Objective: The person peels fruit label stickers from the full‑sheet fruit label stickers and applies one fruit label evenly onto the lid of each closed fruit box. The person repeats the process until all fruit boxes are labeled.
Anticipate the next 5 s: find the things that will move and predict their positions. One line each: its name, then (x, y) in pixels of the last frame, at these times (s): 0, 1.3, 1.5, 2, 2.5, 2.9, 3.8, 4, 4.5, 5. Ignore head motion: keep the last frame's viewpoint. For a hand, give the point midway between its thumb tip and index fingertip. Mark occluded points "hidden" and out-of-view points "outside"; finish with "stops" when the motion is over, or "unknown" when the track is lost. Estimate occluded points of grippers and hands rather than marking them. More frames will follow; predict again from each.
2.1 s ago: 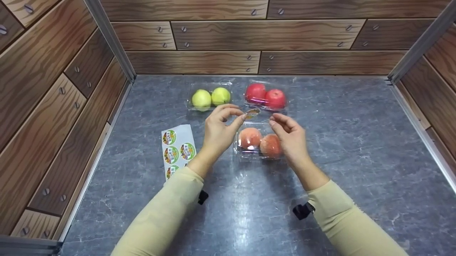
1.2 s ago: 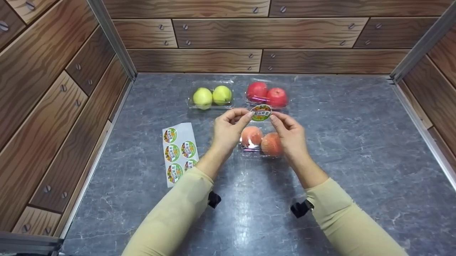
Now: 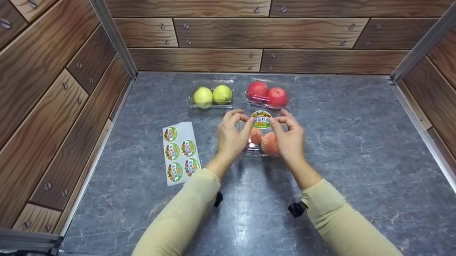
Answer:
oval fruit label sticker: (261, 119) (262, 131) stops
left hand: (258, 124) (257, 134) stops
right hand: (278, 124) (279, 134) stops

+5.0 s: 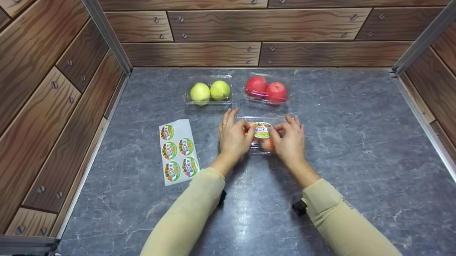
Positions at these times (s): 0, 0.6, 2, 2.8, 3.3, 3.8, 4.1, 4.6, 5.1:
left hand: (256, 133) (256, 125) (257, 121) stops
right hand: (278, 134) (279, 126) stops

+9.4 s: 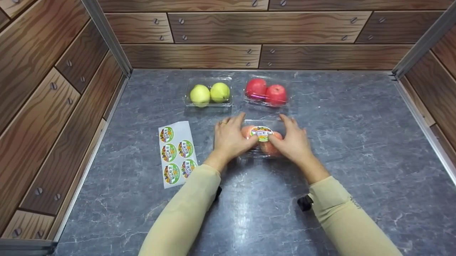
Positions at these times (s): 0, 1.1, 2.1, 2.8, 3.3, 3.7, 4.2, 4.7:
oval fruit label sticker: (262, 133) (262, 134) (262, 134) (269, 134) (282, 133) (294, 132) (307, 130) (316, 124)
clear plastic box of two peaches: (262, 139) (262, 139) (262, 139) (268, 139) (282, 138) (294, 139) (307, 136) (316, 131)
left hand: (256, 127) (256, 140) (256, 141) (261, 141) (274, 139) (284, 139) (297, 136) (306, 132)
right hand: (282, 128) (281, 142) (283, 142) (291, 143) (304, 142) (316, 143) (330, 140) (339, 137)

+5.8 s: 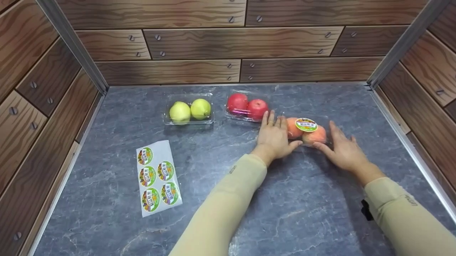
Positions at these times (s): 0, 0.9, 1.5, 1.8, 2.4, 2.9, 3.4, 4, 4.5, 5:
oval fruit label sticker: (306, 124) (306, 112) (306, 108) (306, 106) stops
clear plastic box of two peaches: (305, 132) (304, 119) (304, 115) (304, 113) stops
left hand: (297, 133) (297, 120) unknown
right hand: (327, 135) (326, 122) unknown

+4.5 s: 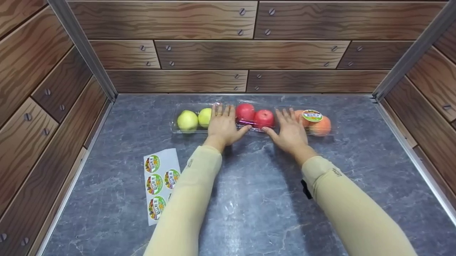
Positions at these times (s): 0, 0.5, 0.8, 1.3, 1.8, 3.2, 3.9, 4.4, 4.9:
clear plastic box of two red apples: (255, 117) (255, 117) (255, 116) (254, 118) (254, 121) (253, 137) (252, 143) (252, 147) (252, 150)
left hand: (248, 119) (250, 122) (249, 122) (249, 124) (249, 127) (246, 143) unknown
right hand: (276, 123) (274, 125) (273, 125) (274, 126) (274, 129) (274, 145) (274, 150) (274, 154) (274, 158)

